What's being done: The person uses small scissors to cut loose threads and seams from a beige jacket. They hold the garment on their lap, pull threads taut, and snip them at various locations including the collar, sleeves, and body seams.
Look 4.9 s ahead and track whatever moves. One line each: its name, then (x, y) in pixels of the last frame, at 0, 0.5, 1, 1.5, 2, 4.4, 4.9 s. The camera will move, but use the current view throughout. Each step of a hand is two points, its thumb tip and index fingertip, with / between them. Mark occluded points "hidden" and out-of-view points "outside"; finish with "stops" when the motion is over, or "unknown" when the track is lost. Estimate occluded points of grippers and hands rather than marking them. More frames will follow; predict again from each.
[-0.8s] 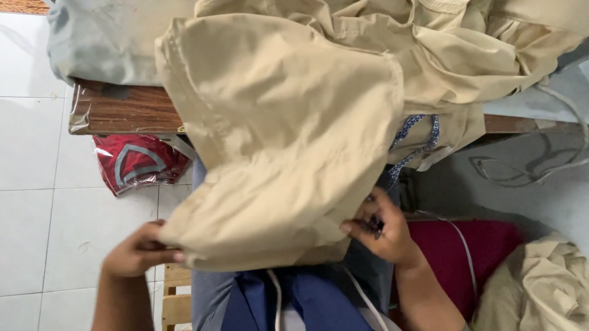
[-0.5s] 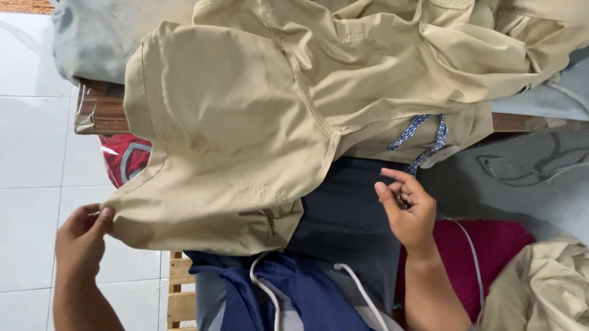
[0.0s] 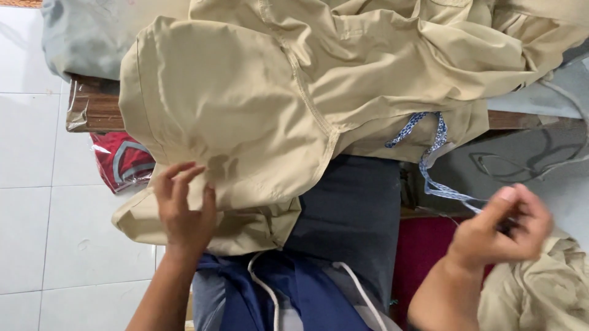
beige hooded jacket: (318, 101) (325, 107) (318, 131) (306, 133) (298, 130) (294, 133) (294, 133)
small dark scissors on a blue patterned strap: (506, 223) (501, 195) (496, 167) (498, 139) (529, 64) hidden hidden
left hand: (205, 181)/(202, 171) (325, 185)/(323, 159) (246, 221)/(267, 206) (228, 182)/(226, 135) (303, 161)/(267, 161) unknown
right hand: (519, 194)/(524, 195) outside/(586, 193) (489, 152)/(489, 131) (470, 127)/(494, 109) (501, 49)/(512, 54) (416, 190)/(417, 192) (408, 208)/(409, 200)

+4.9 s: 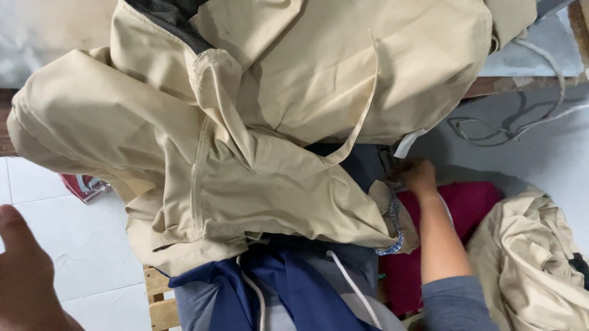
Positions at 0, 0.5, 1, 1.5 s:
beige hooded jacket: (267, 120) (267, 120) (273, 103) (310, 127)
small dark scissors on a blue patterned strap: hidden hidden outside (487, 121)
right hand: (394, 178)/(395, 169) (529, 137)/(556, 129) outside (476, 114)/(486, 106)

